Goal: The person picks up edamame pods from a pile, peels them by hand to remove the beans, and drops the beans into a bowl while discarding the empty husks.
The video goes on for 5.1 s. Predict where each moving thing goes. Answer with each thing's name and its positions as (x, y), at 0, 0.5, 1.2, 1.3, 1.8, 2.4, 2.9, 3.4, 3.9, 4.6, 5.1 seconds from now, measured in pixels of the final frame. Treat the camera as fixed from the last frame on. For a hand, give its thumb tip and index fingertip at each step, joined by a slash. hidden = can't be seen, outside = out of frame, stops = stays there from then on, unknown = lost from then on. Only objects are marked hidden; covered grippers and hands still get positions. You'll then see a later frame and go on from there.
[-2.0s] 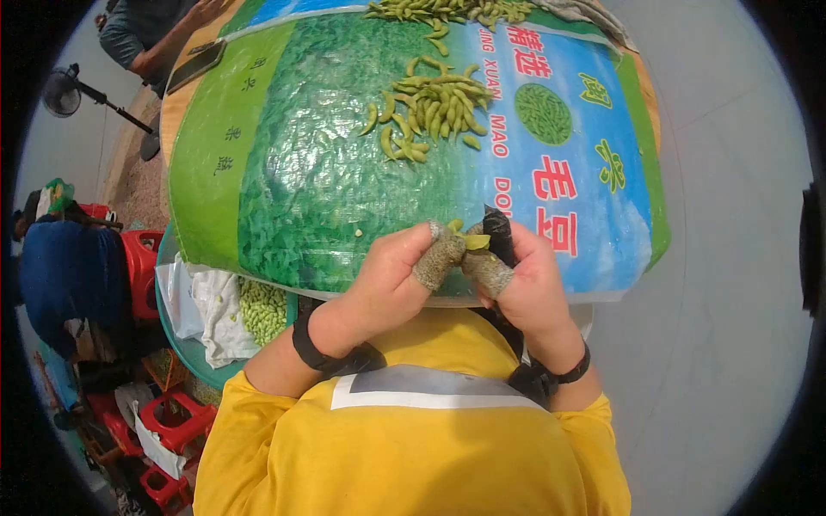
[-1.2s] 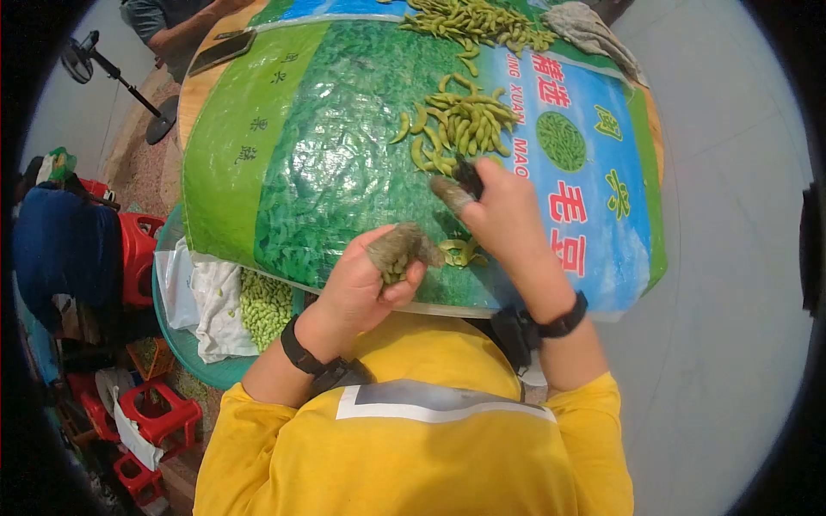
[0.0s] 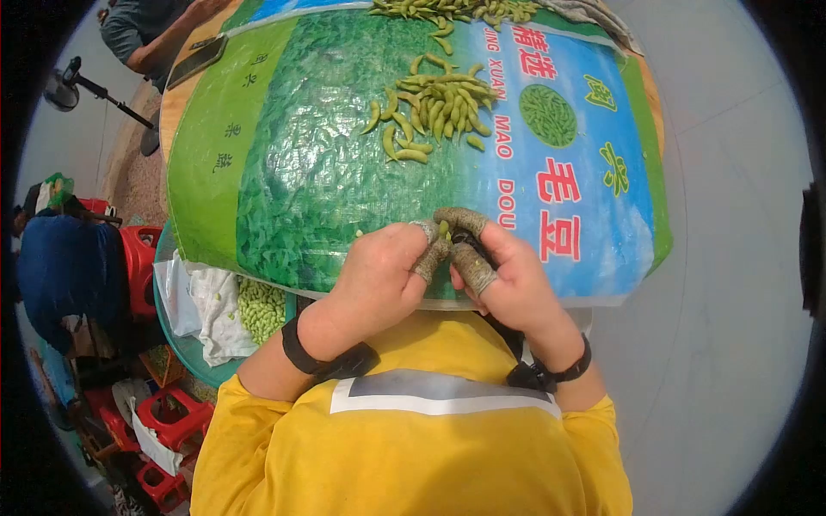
small black-wrapped knife: (472, 246) (481, 259) (474, 249) (471, 261) (476, 222) (501, 225) (518, 227) (505, 248) (500, 260) (513, 246) (495, 202)
green edamame pod: (444, 231) hidden hidden hidden (469, 218) (461, 230) (472, 232) (471, 243) (454, 248) (458, 239) (438, 242)
left hand: (426, 253)/(434, 238) (444, 249)/(449, 263) (438, 241)/(452, 248) (446, 240)/(456, 251) (424, 239)/(442, 233) (429, 226)/(448, 221) (448, 240)/(457, 250) (455, 261)/(465, 273) (437, 227)/(451, 239) (425, 223)/(440, 242) (220, 286)/(233, 294)
right hand: (457, 259)/(442, 220) (465, 266)/(451, 229) (467, 261)/(451, 222) (453, 272)/(436, 235) (460, 233)/(455, 199) (491, 236)/(485, 198) (483, 234)/(484, 233) (472, 267)/(468, 258) (470, 258)/(482, 245) (471, 245)/(483, 238) (463, 209)/(465, 203)

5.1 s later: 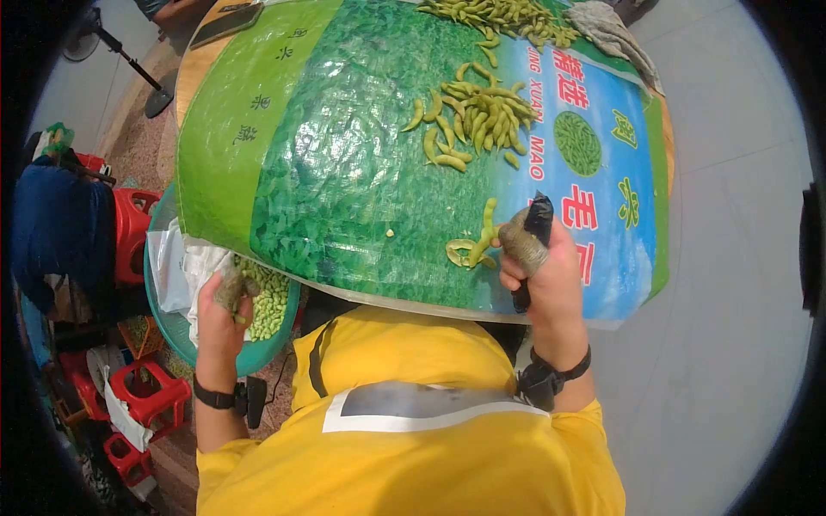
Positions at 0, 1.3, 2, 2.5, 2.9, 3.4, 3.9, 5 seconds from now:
small black-wrapped knife: (538, 224) (469, 165) (518, 220) (509, 250) (507, 264) (507, 267) (492, 275) (519, 287)
green edamame pod: hidden hidden (488, 211) (492, 226) (470, 240) (474, 248) (464, 261) (472, 275)
left hand: (228, 269)/(242, 279) (218, 282)/(220, 277) (480, 514)/(521, 498) (441, 273)/(460, 256) (464, 265)/(461, 266) (471, 275)/(472, 272) (447, 278)/(454, 268) (460, 286)/(461, 299)
right hand: (508, 226)/(509, 220) (462, 178)/(471, 163) (491, 225)/(500, 204) (481, 262)/(485, 261) (499, 281)/(491, 248) (500, 288)/(481, 249) (485, 287)/(463, 257) (491, 300)/(487, 279)

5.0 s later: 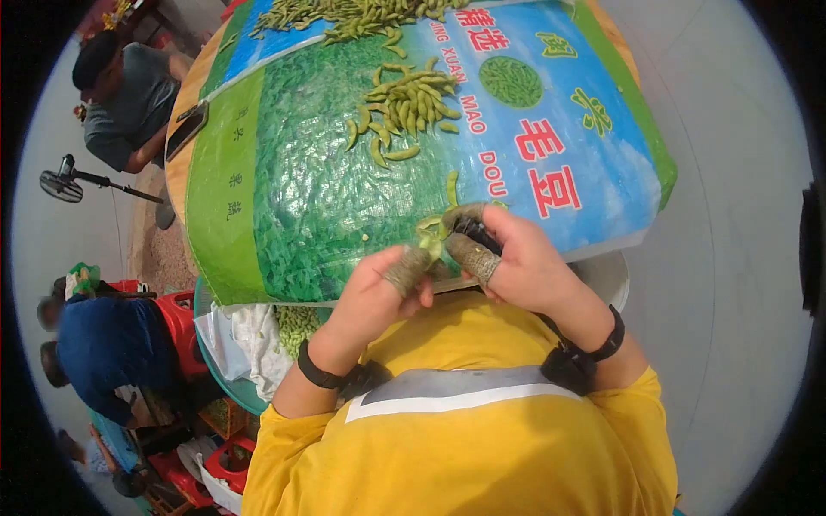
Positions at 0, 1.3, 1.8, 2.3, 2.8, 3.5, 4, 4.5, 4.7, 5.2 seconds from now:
small black-wrapped knife: (479, 235) (461, 185) (448, 213) (461, 188) (447, 134) (465, 203) hidden hidden hidden hidden
green edamame pod: (432, 243) (439, 224) (431, 221) (422, 218) (440, 220) hidden hidden hidden hidden hidden
green edamame pod: hidden hidden hidden hidden hidden (435, 195) (443, 189) (504, 129) (516, 122) hidden
left hand: (421, 256)/(434, 268) (423, 215)/(435, 234) (417, 228)/(411, 226) (376, 190)/(396, 213) (397, 202)/(411, 208) (435, 209)/(447, 213) (439, 208)/(438, 211) (525, 138)/(518, 145) (554, 124)/(540, 139) (504, 158)/(505, 175)
right hand: (452, 257)/(448, 240) (443, 198)/(443, 211) (422, 234)/(437, 220) (441, 190)/(438, 199) (451, 140)/(460, 130) (463, 216)/(446, 186) (470, 194)/(446, 173) (551, 139)/(528, 105) (549, 137)/(528, 99) (506, 186)/(482, 159)

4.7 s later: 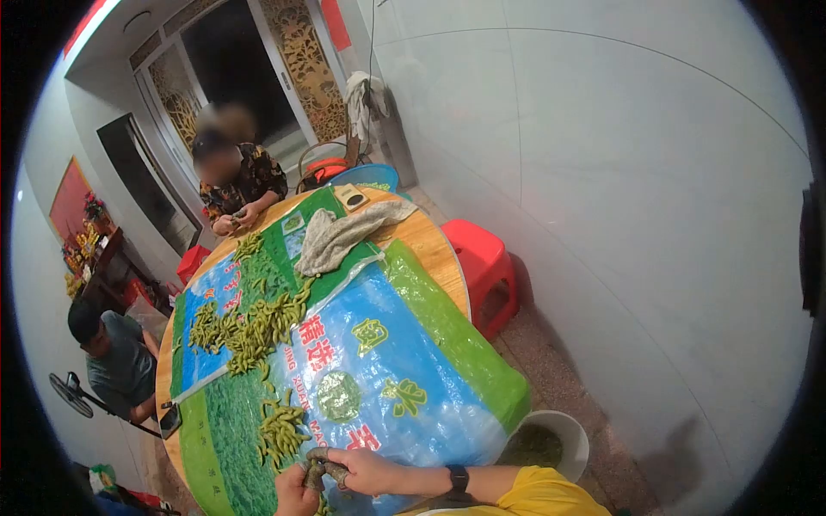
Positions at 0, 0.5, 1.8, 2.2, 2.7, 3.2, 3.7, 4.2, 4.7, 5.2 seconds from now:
small black-wrapped knife: hidden hidden (290, 441) (314, 489) (314, 503) (315, 514) outside (307, 505) (301, 512) (313, 503)
green edamame pod: (310, 463) hidden (300, 511) hidden hidden hidden hidden hidden hidden hidden
short green edamame pod: hidden hidden (278, 455) (287, 499) (298, 513) (294, 510) outside (291, 513) (290, 515) (298, 513)
left hand: (317, 470)/(322, 473) (314, 482)/(325, 486) outside (294, 512)/(289, 496) outside outside outside outside outside outside
right hand: (327, 470)/(308, 450) (334, 488)/(317, 475) (287, 448)/(288, 437) (310, 501)/(320, 497) (309, 514)/(310, 506) outside/(303, 504) outside/(290, 515) (300, 512)/(303, 508) outside (309, 512)/(307, 503)

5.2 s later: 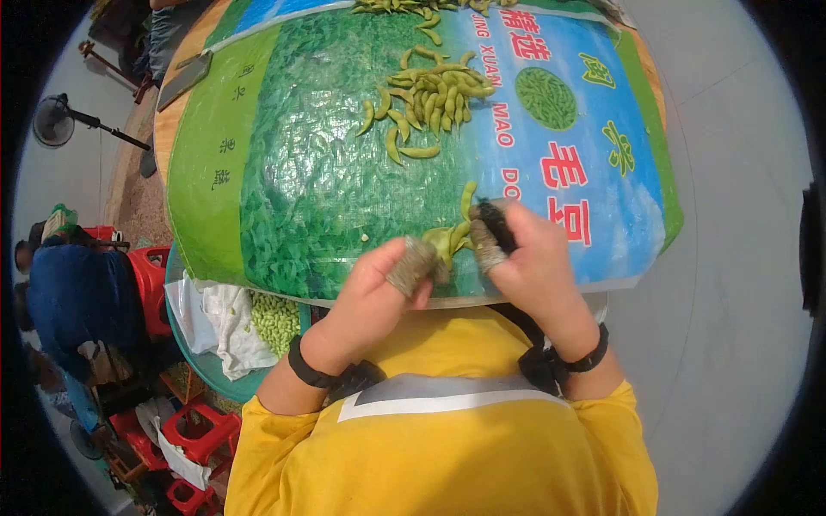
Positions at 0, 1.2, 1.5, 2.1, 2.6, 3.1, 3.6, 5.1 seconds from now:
small black-wrapped knife: (497, 227) (493, 254) (489, 270) (516, 237) (445, 148) (496, 209) (477, 242) (472, 246)
green edamame pod: hidden (452, 276) (447, 259) (475, 276) (447, 242) hidden hidden hidden
long green edamame pod: (419, 152) (419, 152) (419, 152) (419, 152) (418, 147) (463, 202) (441, 228) (440, 236)
left hand: (427, 254)/(442, 272) (431, 273)/(455, 287) (451, 276)/(459, 264) (461, 298)/(471, 305) (410, 272)/(424, 266) (447, 258)/(454, 244) (437, 253)/(445, 238) (427, 264)/(443, 222)
right hand: (470, 244)/(477, 224) (467, 278)/(458, 268) (455, 291)/(458, 267) (496, 263)/(489, 260) (437, 154)/(445, 138) (469, 235)/(468, 217) (469, 261)/(449, 224) (450, 259)/(452, 261)

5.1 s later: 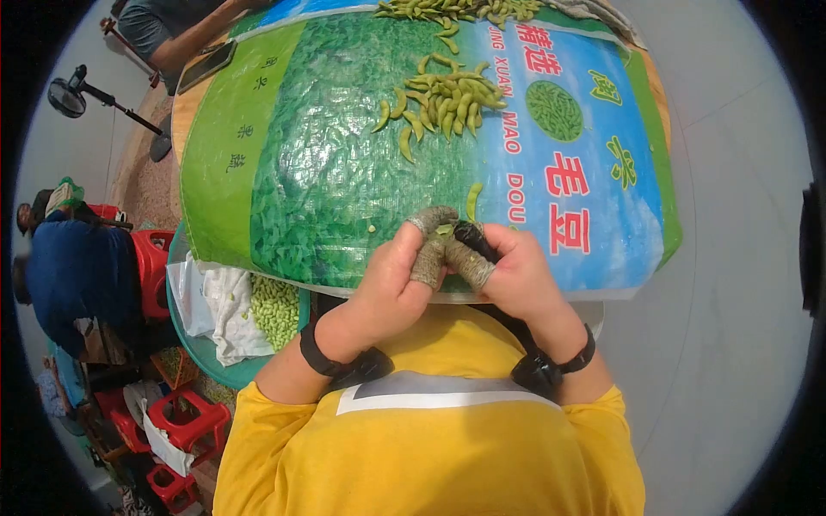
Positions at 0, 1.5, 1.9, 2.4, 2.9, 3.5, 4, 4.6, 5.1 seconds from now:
small black-wrapped knife: (475, 241) (487, 239) (487, 237) (467, 254) (420, 158) (452, 241) (464, 241) (478, 260) (479, 234)
long green edamame pod: (445, 231) hidden (454, 254) (424, 266) (433, 240) hidden hidden hidden hidden
curved green edamame pod: (405, 143) (405, 143) (405, 143) (405, 143) (398, 154) (419, 222) (434, 226) (432, 238) (455, 237)
left hand: (431, 256)/(449, 216) (443, 258)/(453, 254) (437, 246)/(452, 259) (432, 219)/(453, 263) (371, 220)/(390, 220) (423, 241)/(437, 235) (431, 257)/(435, 257) (443, 248)/(454, 244) (431, 236)/(442, 245)
right hand: (453, 251)/(455, 254) (459, 256)/(465, 246) (468, 246)/(461, 245) (448, 267)/(443, 239) (411, 169)/(425, 155) (440, 252)/(432, 213) (458, 258)/(442, 217) (457, 266)/(436, 237) (470, 247)/(456, 212)

